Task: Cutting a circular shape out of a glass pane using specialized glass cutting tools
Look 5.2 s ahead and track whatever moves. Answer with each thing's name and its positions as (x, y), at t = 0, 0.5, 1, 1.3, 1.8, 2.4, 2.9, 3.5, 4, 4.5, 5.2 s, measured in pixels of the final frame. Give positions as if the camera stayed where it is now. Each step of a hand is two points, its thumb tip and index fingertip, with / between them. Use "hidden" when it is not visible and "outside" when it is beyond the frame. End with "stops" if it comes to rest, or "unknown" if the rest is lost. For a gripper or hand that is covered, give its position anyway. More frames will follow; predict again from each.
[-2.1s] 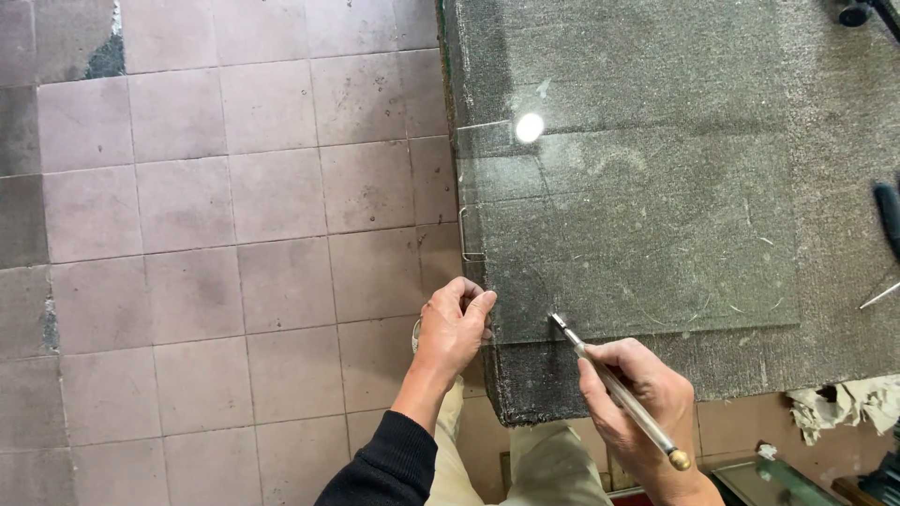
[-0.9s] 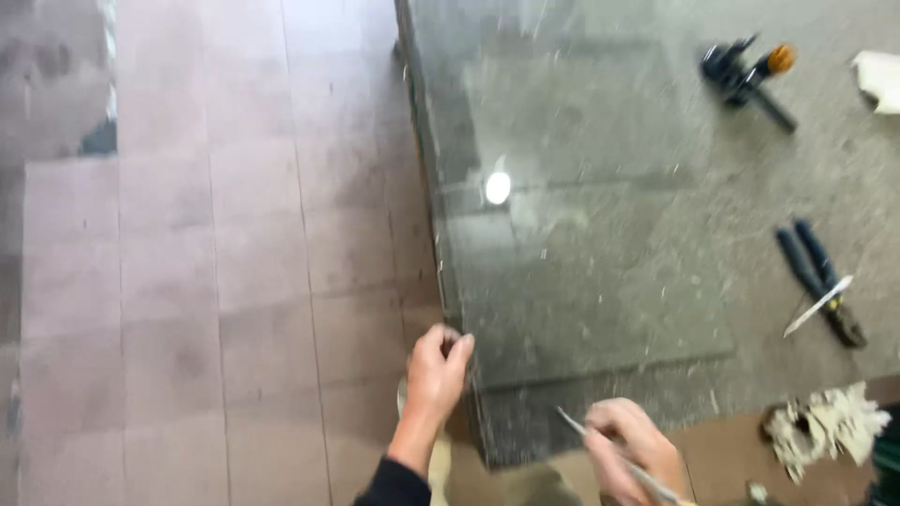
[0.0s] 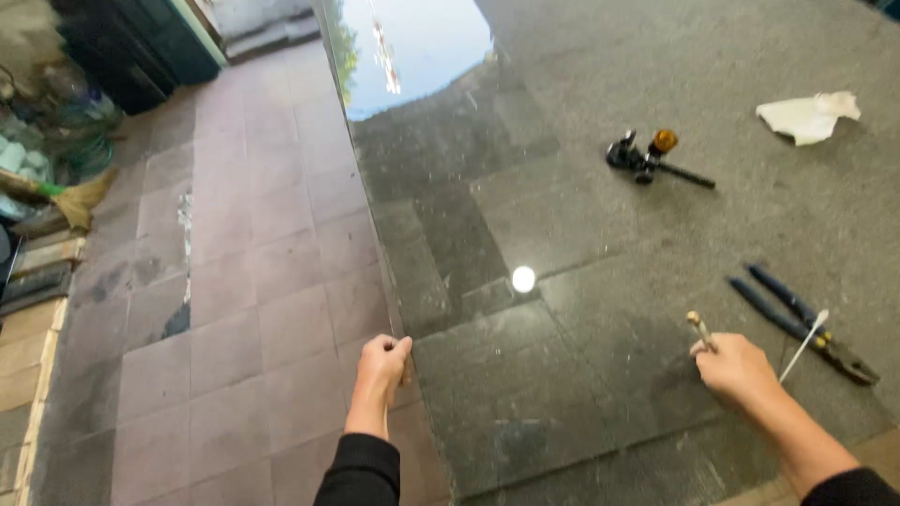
pen-style glass cutter with brass end: (703, 335) (756, 408) outside outside outside outside outside outside outside outside outside
large clear glass pane: (499, 253) (534, 309) (552, 359) (554, 379) (552, 397) (554, 391) (567, 408) (573, 434) (553, 427) (538, 406) (536, 401)
left hand: (408, 341)/(401, 357) (431, 409)/(418, 428) outside outside outside outside outside outside outside outside outside
right hand: (709, 359)/(690, 358) (771, 431)/(748, 439) outside outside outside outside outside outside outside outside outside

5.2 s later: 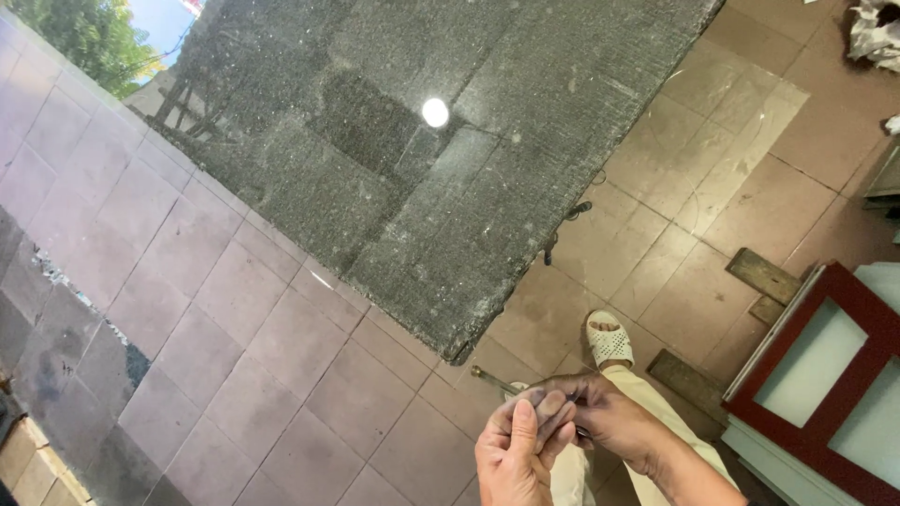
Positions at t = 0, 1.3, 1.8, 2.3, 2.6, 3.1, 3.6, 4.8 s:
pen-style glass cutter with brass end: (523, 398) (640, 400) (660, 411) (656, 397) (631, 376) (537, 377) (727, 328) (759, 308)
large clear glass pane: (422, 169) (426, 147) (428, 151) (416, 151) (459, 167) (474, 174) (469, 168) (435, 145)
left hand: (525, 403)/(540, 398) (499, 410)/(510, 400) (508, 411)/(519, 400) (522, 403)/(536, 396) (531, 392)/(548, 385) (529, 391)/(551, 387) (535, 395)/(553, 386) (464, 361)/(492, 365)
right hand: (543, 409)/(524, 411) (643, 399)/(616, 392) (657, 404)/(623, 393) (655, 393)/(626, 358) (663, 393)/(637, 368) (563, 385)/(539, 372) (688, 339)/(675, 361) (715, 300)/(690, 333)

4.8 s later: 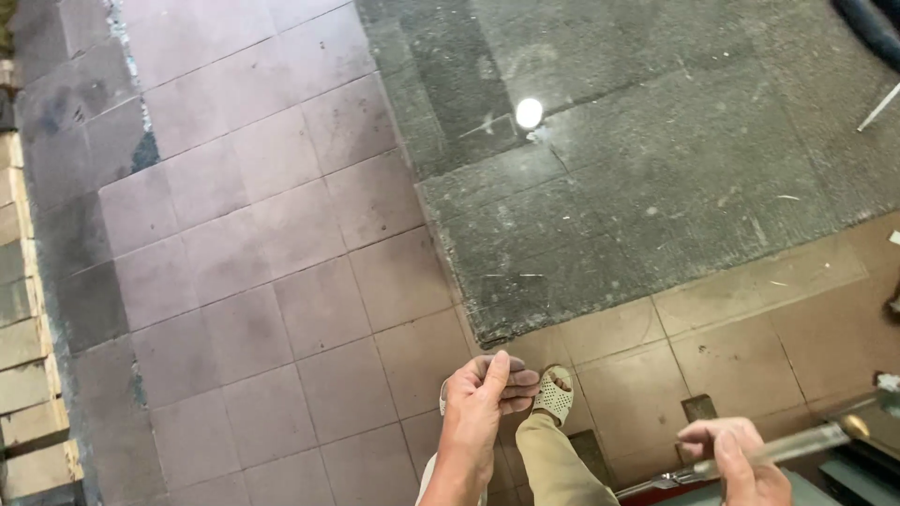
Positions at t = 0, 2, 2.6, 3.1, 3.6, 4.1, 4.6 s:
pen-style glass cutter with brass end: (752, 458) hidden (735, 359) (680, 503) (576, 472) (561, 436) (562, 427)
large clear glass pane: (598, 176) (600, 123) (578, 191) (565, 190) (521, 162) (551, 133) (551, 125)
left hand: (504, 352)/(521, 368) (519, 350)/(522, 362) (510, 387)/(516, 388) (509, 395)/(514, 391) (506, 395)/(508, 384) (484, 377)/(488, 364) (476, 376)/(483, 365)

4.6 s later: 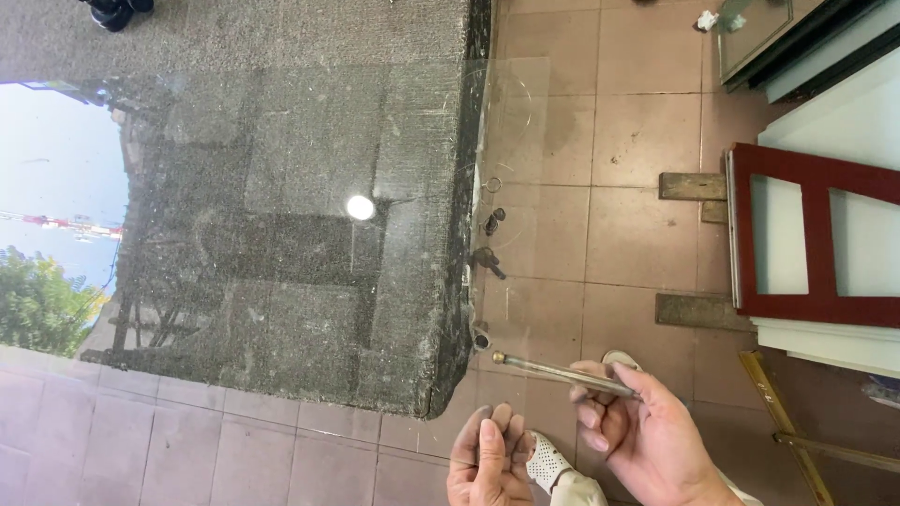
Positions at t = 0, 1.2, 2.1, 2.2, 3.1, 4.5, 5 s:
pen-style glass cutter with brass end: (570, 374) (559, 389) (635, 342) (607, 356) (527, 409) (593, 401) (609, 408)
large clear glass pane: (274, 246) (259, 276) (293, 280) (290, 280) (294, 243) (299, 244) (310, 243)
left hand: (490, 432)/(487, 414) (504, 422)/(506, 412) (521, 432)/(528, 417) (516, 435)/(523, 417) (498, 445)/(501, 424) (493, 449)/(496, 427) (491, 448)/(494, 427)
right hand: (616, 366)/(577, 367) (605, 361)/(572, 368) (651, 279)/(611, 305) (669, 317)/(616, 343) (582, 399)/(538, 407) (648, 399)/(601, 398) (669, 402)/(621, 399)

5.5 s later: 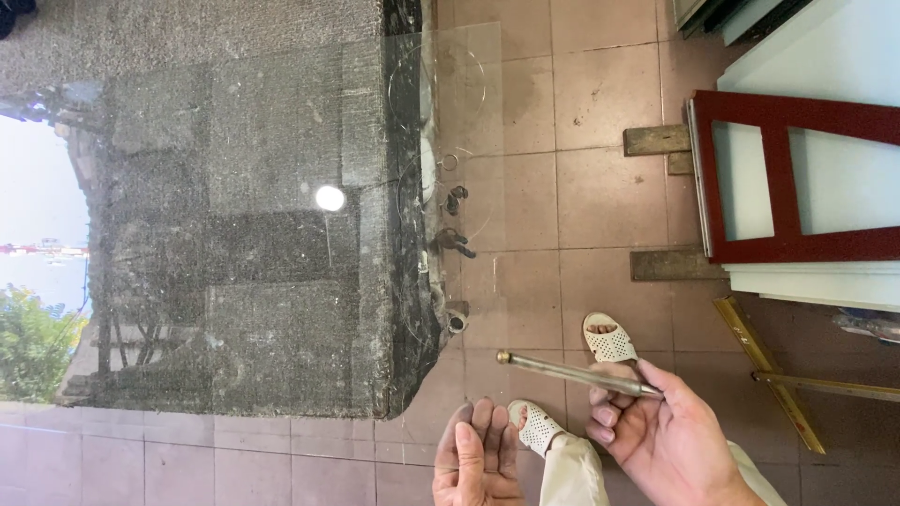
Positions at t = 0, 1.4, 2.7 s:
pen-style glass cutter with brass end: (584, 375) (483, 414) (553, 398)
large clear glass pane: (260, 246) (217, 307) (230, 281)
left hand: (463, 434)/(465, 411) (476, 423)/(486, 403) (451, 428)/(456, 416)
right hand: (640, 365)/(592, 369) (540, 381)/(530, 394) (605, 371)/(573, 391)

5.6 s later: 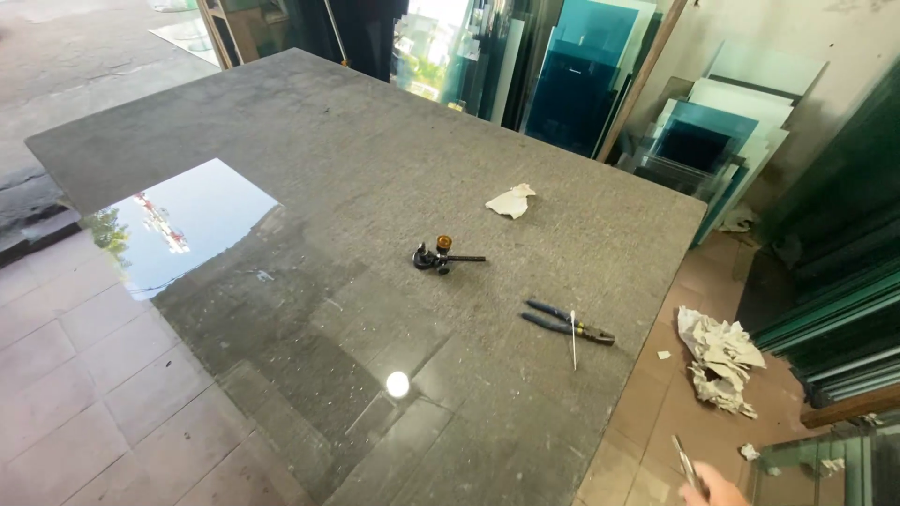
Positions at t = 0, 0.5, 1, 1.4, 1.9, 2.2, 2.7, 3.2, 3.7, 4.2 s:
pen-style glass cutter with brass end: (689, 471) (582, 267) (609, 271) stops
small square glass piece: hidden hidden (512, 482) (513, 461) (533, 428) (544, 407) (565, 358) (628, 336) (637, 336) (640, 336)
blue-handled pliers: (570, 325) (570, 325) (570, 325) (558, 314) (609, 294) (579, 291) (662, 397) (705, 418) (707, 413) (706, 423)
long white cotton swab: (574, 340) (574, 340) (513, 376) (521, 392) stops
right hand: (682, 485)/(679, 470) (591, 278)/(592, 269) (540, 387)/(552, 378) (564, 332)/(570, 302) (623, 293)/(614, 284) (575, 284)/(576, 288) (686, 411)/(675, 421) (755, 426)/(719, 428) (768, 416)/(757, 422) (769, 423)/(763, 427)

